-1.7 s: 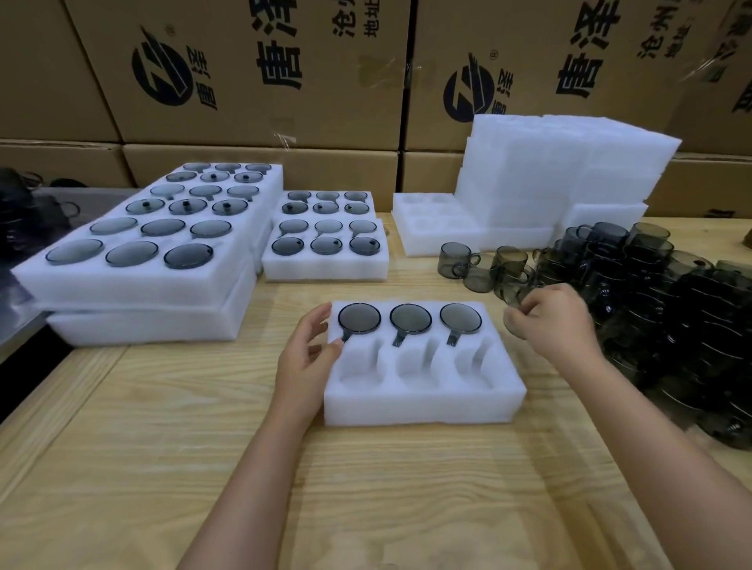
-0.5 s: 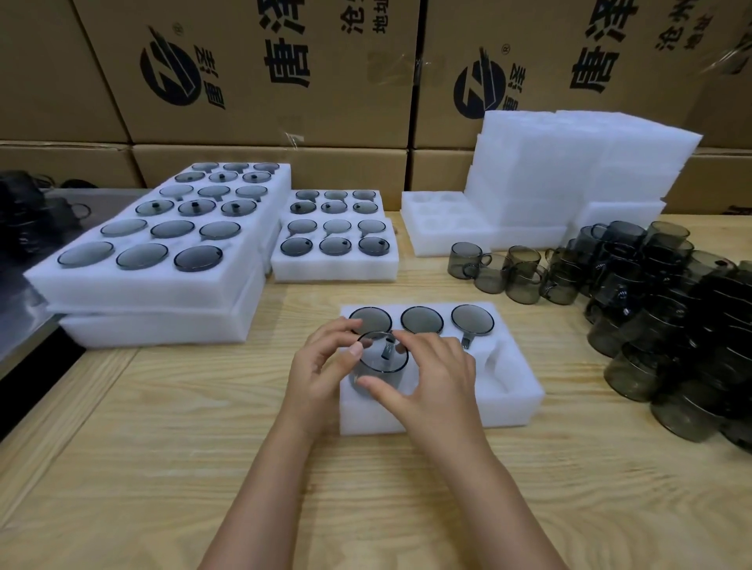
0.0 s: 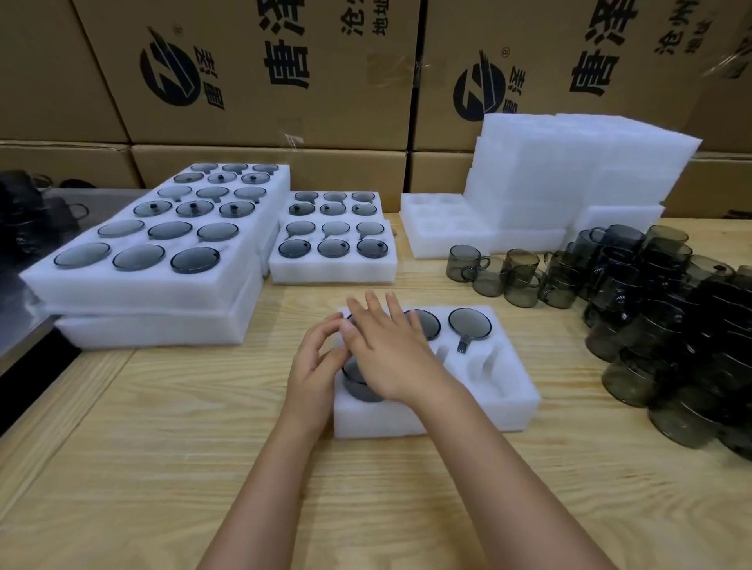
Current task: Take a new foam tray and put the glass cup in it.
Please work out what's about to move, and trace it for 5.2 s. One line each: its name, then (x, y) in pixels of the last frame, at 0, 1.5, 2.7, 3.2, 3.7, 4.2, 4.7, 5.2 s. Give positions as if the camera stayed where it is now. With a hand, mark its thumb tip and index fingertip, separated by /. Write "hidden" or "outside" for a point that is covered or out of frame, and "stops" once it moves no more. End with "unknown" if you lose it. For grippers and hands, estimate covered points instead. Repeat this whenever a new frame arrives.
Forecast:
smoked glass cup: (489, 277) (487, 260) (410, 338) (437, 356) (436, 364) (437, 370) (433, 368) (429, 366)
left hand: (347, 348)/(357, 321) (342, 342)/(342, 317) (423, 366)/(394, 317) (423, 383)/(413, 328) (423, 386)/(418, 328) (404, 366)/(420, 336) (450, 323)/(462, 311) (437, 326)/(433, 308)
right hand: (345, 320)/(350, 294) (490, 268)/(480, 278) (417, 367)/(428, 303) (408, 382)/(437, 326) (403, 378)/(439, 333) (400, 388)/(440, 342) (398, 364)/(394, 305) (398, 368)/(399, 302)

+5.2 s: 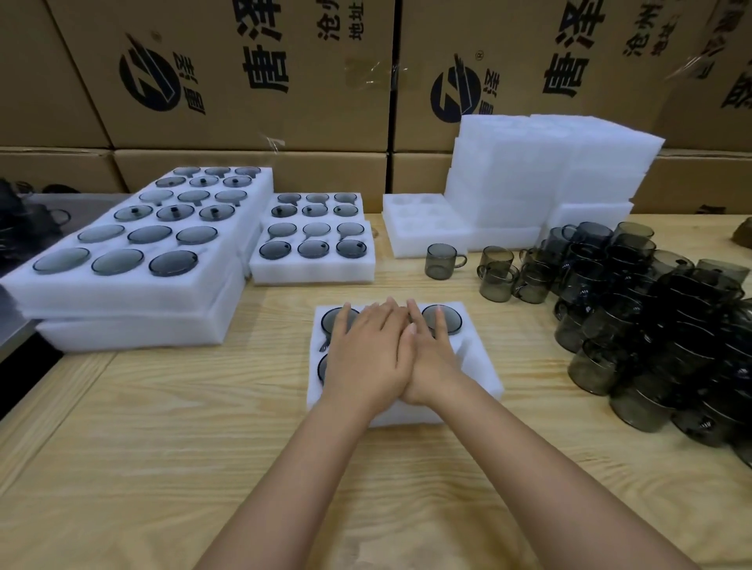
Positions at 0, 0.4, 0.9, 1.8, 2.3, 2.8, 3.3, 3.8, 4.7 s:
white foam tray: (402, 365) (396, 357) (367, 329) stops
smoked glass cup: (334, 369) (333, 356) (311, 326) (312, 331) stops
smoked glass cup: (397, 360) (396, 360) (365, 330) stops
smoked glass cup: (441, 261) (441, 261) (439, 261) (418, 335) (421, 318) (420, 321) (419, 323) (418, 326) (415, 330)
left hand: (406, 322)/(405, 306) (424, 373)/(395, 335) (387, 344)/(360, 325) (425, 346)/(397, 308) (437, 332)/(412, 305) (420, 339)/(413, 308) (403, 287)/(388, 259) (436, 295)/(429, 276) (293, 322)/(290, 325)
right hand: (373, 364)/(373, 300) (425, 297)/(409, 278) (452, 270)/(441, 281) (432, 344)/(435, 359) (421, 330)/(437, 300) (417, 330)/(435, 305) (448, 272)/(445, 263) (402, 320)/(408, 275) (414, 284)/(418, 272)

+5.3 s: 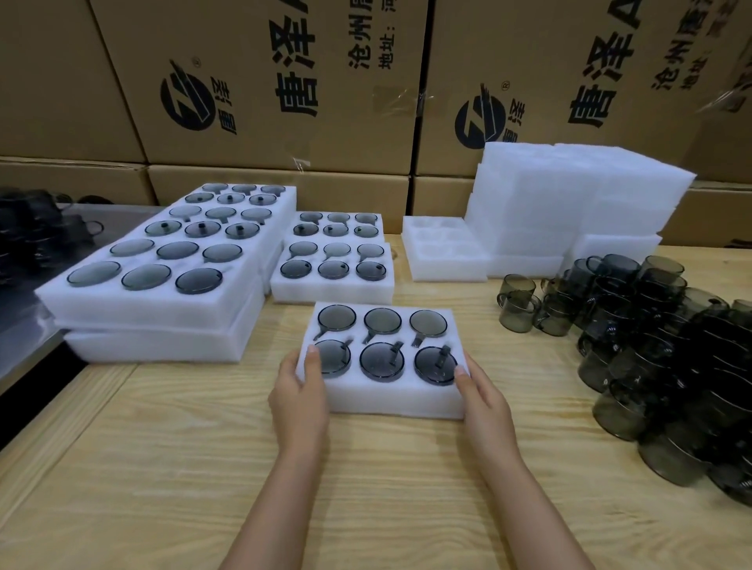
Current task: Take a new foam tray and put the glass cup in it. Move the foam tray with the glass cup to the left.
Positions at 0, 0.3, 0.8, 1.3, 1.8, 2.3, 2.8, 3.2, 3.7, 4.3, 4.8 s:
white foam tray: (383, 361) (392, 341) (392, 236) (339, 183) (332, 204) (333, 211) stops
smoked glass cup: (329, 357) (333, 340) (351, 211) (306, 176) (300, 199) stops
smoked glass cup: (382, 361) (393, 345) (400, 228) (337, 176) (331, 200) stops
smoked glass cup: (436, 364) (452, 349) (450, 246) (372, 177) (363, 200) (367, 206) stops
white foam tray: (444, 247) (444, 247) (444, 247) (444, 247) (444, 247) (441, 244) (436, 237) (390, 400) (421, 422) (428, 424) (436, 427)
smoked glass cup: hidden hidden hidden hidden hidden hidden hidden hidden (638, 386) (637, 369) (630, 369)
left hand: (305, 350)/(300, 345) (319, 339)/(311, 332) (334, 345)/(330, 331) (351, 361)/(346, 362) (349, 360)/(341, 357) (343, 362)/(339, 357) (341, 354)/(335, 339) (281, 350)/(290, 341) (325, 363)/(323, 349) (345, 384)/(344, 351) (342, 383)/(349, 359)
right hand: (454, 366)/(448, 347) (470, 359)/(474, 331) (460, 261)/(468, 247) (381, 185)/(387, 175) (369, 200)/(384, 199) (441, 276)/(432, 254) (457, 274)/(456, 257) (511, 450)/(475, 426) (530, 438)/(502, 433) (616, 366)/(634, 339) (632, 364)/(638, 358)

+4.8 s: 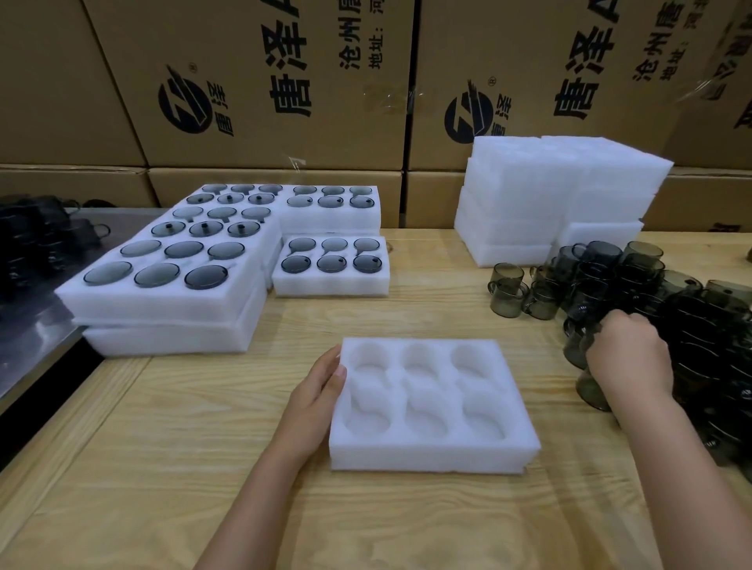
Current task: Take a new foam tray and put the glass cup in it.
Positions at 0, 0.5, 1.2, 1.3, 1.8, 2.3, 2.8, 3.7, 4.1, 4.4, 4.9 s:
smoked glass cup: (606, 346) (398, 348) (371, 341) (371, 344) (368, 353) stops
smoked glass cup: hidden hidden hidden hidden hidden hidden (556, 272) (477, 316) (419, 341) (424, 346) (425, 360)
left hand: (343, 366)/(349, 345) (340, 332)/(351, 308) (374, 349)/(356, 318) (378, 355)/(356, 321) (348, 310)/(349, 294) (379, 324)/(387, 311) (339, 346)/(344, 333) (335, 325)/(346, 309) (412, 329)/(425, 319) (416, 339)/(425, 330) (427, 314)/(427, 297)
right hand: (608, 341)/(615, 335) (421, 356)/(408, 356) (369, 336)/(362, 309) (374, 342)/(362, 315) (353, 318)/(352, 296) (349, 360)/(345, 322) (542, 276)/(556, 264) (482, 326)/(476, 323) (426, 349)/(421, 353) (427, 356)/(424, 358) (407, 347)/(392, 313)

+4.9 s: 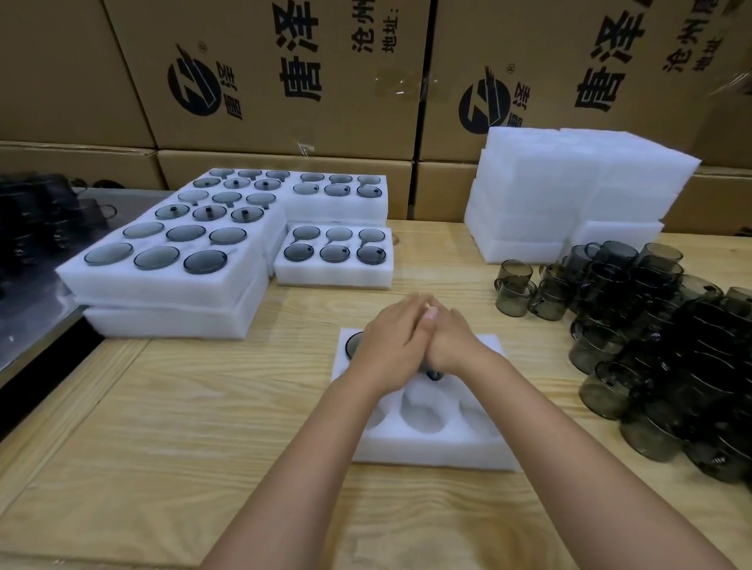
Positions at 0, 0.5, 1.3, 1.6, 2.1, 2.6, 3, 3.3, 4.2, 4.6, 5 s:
smoked glass cup: (606, 393) (606, 393) (604, 390) (558, 380) (506, 344) (478, 327) (479, 343) (480, 349) (474, 351) stops
left hand: (427, 309)/(428, 291) (435, 331)/(435, 309) (344, 371)/(339, 334) (343, 368)/(331, 332) (410, 308)/(419, 284) (464, 316)/(473, 283) (491, 354)/(479, 331) (494, 362)/(476, 339) (496, 334)/(494, 317) (344, 308)/(343, 292) (342, 352)/(341, 326)
right hand: (405, 342)/(393, 306) (401, 356)/(399, 316) (566, 390)/(577, 380) (558, 398)/(552, 389) (525, 364)/(520, 362) (485, 331)/(494, 302) (486, 328)/(477, 306) (487, 332)/(473, 311) (441, 360)/(441, 311) (477, 307)/(470, 317) (570, 339)/(571, 351)

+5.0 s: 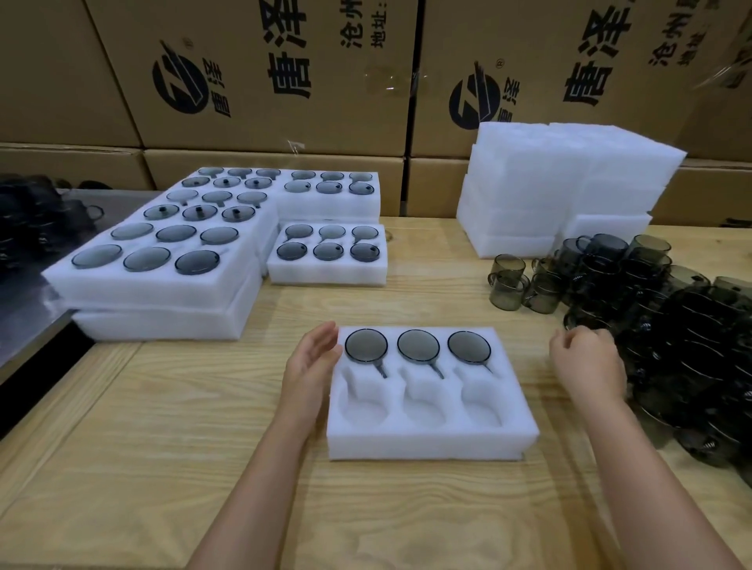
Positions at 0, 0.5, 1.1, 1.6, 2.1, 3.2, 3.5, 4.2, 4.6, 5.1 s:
white foam tray: (427, 393) (427, 393) (427, 393) (427, 393) (427, 393) (427, 393) (426, 393) (418, 378) stops
smoked glass cup: (584, 337) (517, 326) (375, 376) (362, 387) stops
smoked glass cup: hidden hidden hidden hidden hidden (662, 385) (661, 383) (659, 381) (436, 366) (421, 376)
left hand: (339, 350)/(337, 324) (318, 351)/(317, 329) (345, 355)/(352, 347) (341, 361)/(350, 348) (335, 312)/(350, 298) (366, 365)/(349, 319) (347, 374)/(347, 325) (339, 352)/(343, 309) (398, 345)/(414, 322) (395, 342)/(423, 336)
right hand: (564, 331)/(565, 344) (523, 331)/(514, 330) (375, 395)/(363, 352) (342, 406)/(371, 350) (351, 342)/(365, 316) (386, 343)/(379, 320) (639, 361)/(680, 345) (646, 375)/(664, 364) (429, 381)/(432, 378) (408, 385)/(417, 373)

